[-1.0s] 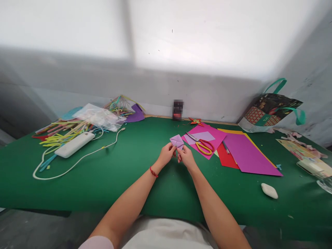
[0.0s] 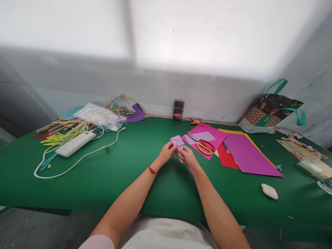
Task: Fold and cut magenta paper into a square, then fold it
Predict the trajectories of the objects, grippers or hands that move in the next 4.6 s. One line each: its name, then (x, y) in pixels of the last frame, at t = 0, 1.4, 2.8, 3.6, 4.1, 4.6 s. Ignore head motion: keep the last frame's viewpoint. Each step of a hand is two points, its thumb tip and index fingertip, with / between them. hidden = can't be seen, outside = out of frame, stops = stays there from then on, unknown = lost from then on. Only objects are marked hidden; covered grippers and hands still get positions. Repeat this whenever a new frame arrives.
left hand: (179, 146)/(176, 148) (178, 147)/(174, 152) (176, 144)/(173, 150) (181, 146)/(178, 153) (182, 145)/(179, 143) (178, 144)/(177, 139)
right hand: (177, 148)/(178, 149) (179, 145)/(181, 155) (177, 148)/(179, 147) (179, 146)/(184, 144) (180, 144)/(183, 144) (178, 145)/(179, 147)

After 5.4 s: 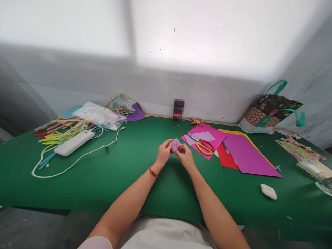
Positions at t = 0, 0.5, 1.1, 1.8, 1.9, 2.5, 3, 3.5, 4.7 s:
right hand: (173, 149)/(177, 149) (174, 147)/(179, 150) (176, 146)/(180, 150) (176, 147)/(179, 152) (175, 148)/(180, 152) (176, 151)/(180, 154) (176, 153)/(181, 155) (175, 148)/(178, 151) (178, 145)/(179, 146)

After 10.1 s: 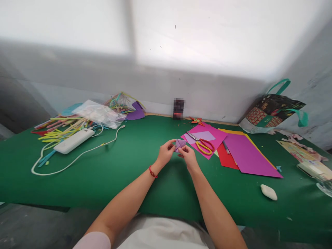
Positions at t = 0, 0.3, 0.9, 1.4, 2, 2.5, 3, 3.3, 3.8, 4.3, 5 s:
right hand: (177, 147)/(181, 152) (175, 148)/(179, 153) (180, 145)/(180, 150) (178, 147)/(180, 151) (177, 147)/(180, 152) (176, 148)/(180, 151) (177, 147)/(180, 152) (178, 146)/(180, 151) (178, 145)/(181, 139) (179, 144)/(178, 143) (178, 145)/(178, 137)

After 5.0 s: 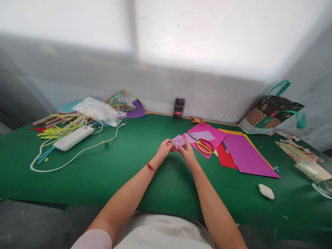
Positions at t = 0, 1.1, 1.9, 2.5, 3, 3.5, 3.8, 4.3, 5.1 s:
small folded lilac origami paper: (178, 142) (180, 143) (180, 143) (179, 144) (178, 143) (180, 143) (179, 144) (177, 146) (183, 149)
left hand: (176, 143)/(173, 143) (179, 143)/(175, 144) (181, 146)/(179, 147) (181, 144)/(179, 150) (179, 142)/(177, 149) (180, 144)/(180, 151) (180, 143)/(179, 151) (178, 142)/(177, 151) (185, 151)/(182, 153)
right hand: (178, 144)/(179, 137) (179, 145)/(181, 142) (181, 144)/(179, 144) (180, 144)/(179, 146) (179, 144)/(180, 149) (181, 142)/(182, 148) (182, 141)/(180, 149) (179, 142)/(180, 150) (185, 139)/(185, 148)

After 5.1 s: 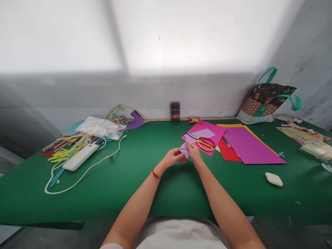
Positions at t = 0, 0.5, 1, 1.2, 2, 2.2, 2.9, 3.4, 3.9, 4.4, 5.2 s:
small folded lilac origami paper: (185, 150) (185, 153) (185, 155) (184, 156) (185, 156) (184, 157) (183, 150) (181, 146) (184, 148) (186, 150) (182, 147)
left hand: (186, 152)/(184, 155) (183, 148)/(187, 155) (186, 151)/(185, 154) (185, 152)/(184, 155) (186, 151)/(184, 154) (186, 152)/(183, 155) (181, 146)/(179, 153) (176, 142)/(181, 143) (180, 145)/(184, 143) (182, 149)/(185, 143) (179, 145)/(182, 141)
right hand: (185, 140)/(186, 149) (183, 142)/(181, 142) (183, 145)/(179, 144) (183, 145)/(179, 144) (183, 145)/(179, 144) (183, 145)/(178, 144) (182, 143)/(183, 148) (183, 143)/(183, 145) (183, 142)/(183, 146) (184, 143)/(185, 147) (182, 142)/(181, 144)

